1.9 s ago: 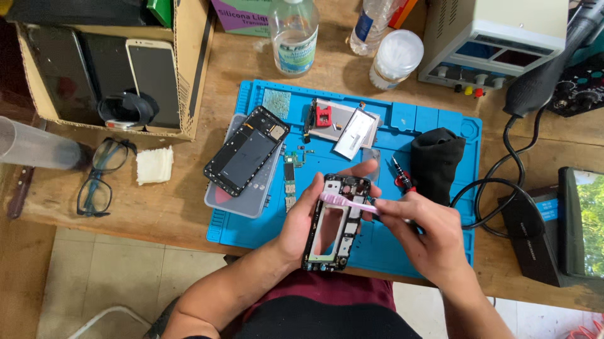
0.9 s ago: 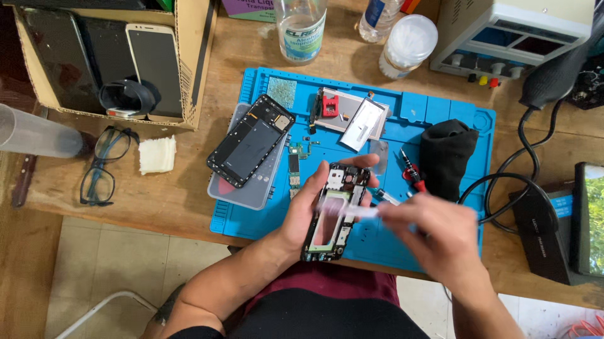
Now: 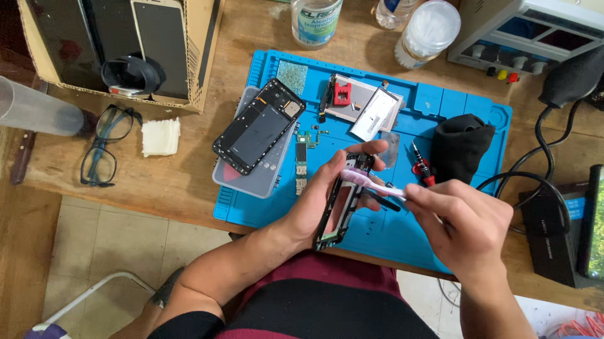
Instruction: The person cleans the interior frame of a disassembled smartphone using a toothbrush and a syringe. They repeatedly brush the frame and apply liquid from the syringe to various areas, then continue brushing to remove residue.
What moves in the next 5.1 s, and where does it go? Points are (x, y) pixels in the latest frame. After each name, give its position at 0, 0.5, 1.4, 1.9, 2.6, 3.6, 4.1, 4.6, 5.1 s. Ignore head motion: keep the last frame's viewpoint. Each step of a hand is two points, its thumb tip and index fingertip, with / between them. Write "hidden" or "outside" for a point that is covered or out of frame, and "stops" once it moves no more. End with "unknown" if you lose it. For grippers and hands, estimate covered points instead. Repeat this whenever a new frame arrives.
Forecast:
black smartphone inner frame: (343, 202) (347, 204) (330, 220) (343, 190) (338, 191) (341, 198) (340, 195) (328, 183) (327, 183)
pink and white toothbrush: (396, 193) (402, 181) (377, 212) (399, 189) (428, 188) (391, 188) (389, 198) (393, 224) (378, 228)
left hand: (341, 152)/(381, 147) (333, 149)/(390, 142) (292, 130)/(357, 138) (310, 139)/(371, 130) (316, 135)/(376, 139) (330, 142)/(380, 149) (328, 140)/(378, 146) (307, 131)/(359, 129) (302, 133)/(355, 128)
right hand: (398, 207)/(404, 201) (413, 187)/(418, 181) (361, 227)/(372, 197) (400, 209)/(401, 193) (438, 198)/(444, 184) (405, 199)/(400, 187) (400, 209)/(397, 197) (407, 232)/(399, 223) (389, 236)/(379, 226)

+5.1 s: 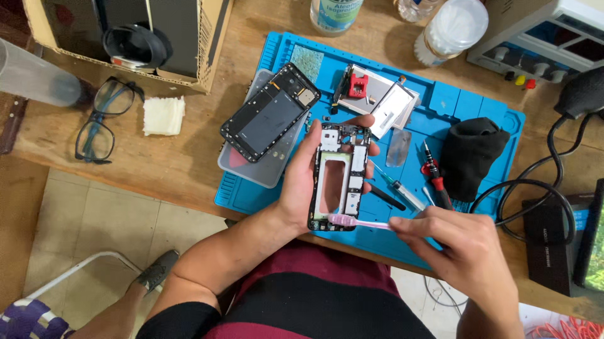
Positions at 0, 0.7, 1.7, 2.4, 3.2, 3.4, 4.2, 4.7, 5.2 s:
black smartphone inner frame: (339, 177) (349, 185) (348, 185) (356, 193) (353, 199) (355, 201) (355, 204) (359, 210) (354, 207)
pink and white toothbrush: (387, 226) (388, 192) (397, 234) (440, 189) (409, 182) (409, 183) (408, 187) (394, 197) (426, 188)
left hand: (318, 122)/(372, 122) (327, 128)/(382, 131) (325, 129)/(380, 128) (342, 134)/(394, 143) (339, 139)/(394, 149) (342, 141)/(395, 151) (342, 145)/(393, 156) (342, 146)/(393, 159) (336, 145)/(391, 158)
right hand: (398, 235)/(389, 225) (398, 200)/(396, 190) (408, 244)/(402, 233) (447, 202)/(451, 193) (415, 192)/(410, 188) (420, 193)/(412, 190) (417, 199)/(412, 191) (406, 203)/(401, 195) (438, 198)/(437, 190)

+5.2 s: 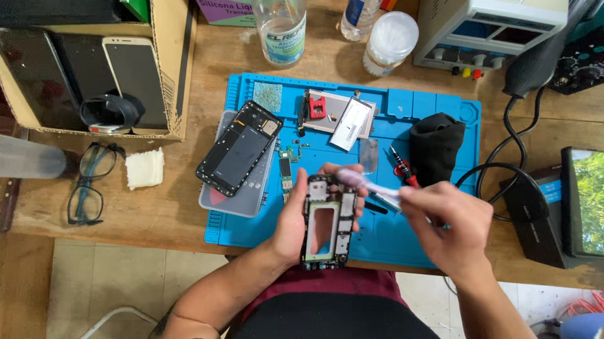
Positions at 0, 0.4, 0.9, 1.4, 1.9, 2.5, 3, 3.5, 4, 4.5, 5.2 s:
black smartphone inner frame: (328, 222) (303, 201) (310, 205) (320, 216) (323, 221) (324, 221) (326, 221) (328, 221) (320, 211) (312, 206) (321, 217)
pink and white toothbrush: (392, 192) (393, 213) (382, 218) (382, 218) (382, 218) (382, 218) (382, 218) (382, 218) (382, 218) (382, 218) (364, 198)
syringe with needle: (385, 201) (385, 201) (384, 198) (397, 188) (381, 194) (381, 194) (380, 197) (382, 195) (416, 167) (405, 197) (380, 189)
left hand: (300, 169)/(354, 170) (270, 160)/(314, 142) (279, 162)/(327, 146) (293, 164)/(344, 161) (296, 165)/(346, 164) (297, 166)/(349, 166) (298, 167)/(350, 165) (301, 169)/(354, 167) (291, 162)/(338, 156) (281, 165)/(321, 147) (291, 165)/(345, 163)
right hand: (406, 198)/(402, 192) (410, 224)/(415, 221) (380, 199)/(398, 189) (404, 193)/(412, 178) (396, 199)/(412, 190) (399, 196)/(417, 192) (397, 200)/(415, 196) (394, 197)/(409, 192) (421, 185)/(438, 183) (385, 221)/(395, 212) (383, 203)/(384, 195)

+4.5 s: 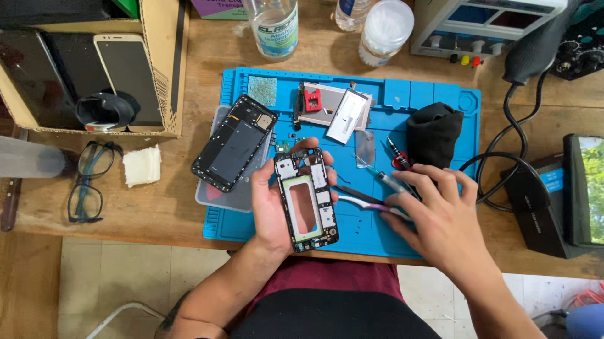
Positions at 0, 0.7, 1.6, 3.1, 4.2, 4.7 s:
black smartphone inner frame: (306, 200) (315, 211) (319, 215) (323, 217) (313, 208) (315, 210)
pink and white toothbrush: (377, 206) (360, 191) (366, 178) (357, 196) (371, 216) (389, 188)
syringe with needle: (398, 188) (375, 183) stops
left hand: (274, 159)/(314, 141) (283, 159)/(338, 156) (296, 165)/(344, 160) (294, 166)/(344, 163) (286, 155)/(334, 153) (286, 158)/(333, 155)
right hand: (381, 213)/(391, 204) (379, 195)/(380, 187) (372, 187)/(374, 183) (365, 199)/(370, 197) (380, 229)/(383, 223) (393, 204)/(399, 198)

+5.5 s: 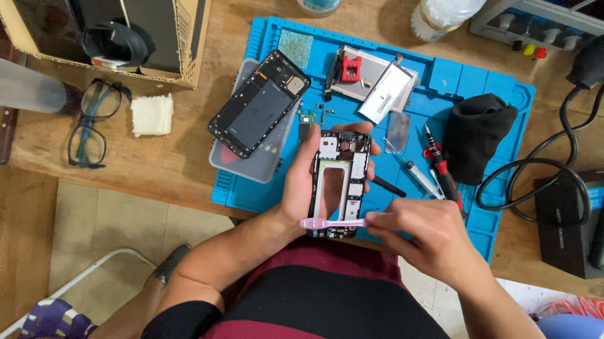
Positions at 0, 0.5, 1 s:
pink and white toothbrush: (361, 223) (382, 187) (380, 199)
right hand: (374, 233)/(372, 223) (387, 207)/(388, 200) (390, 201)/(401, 196)

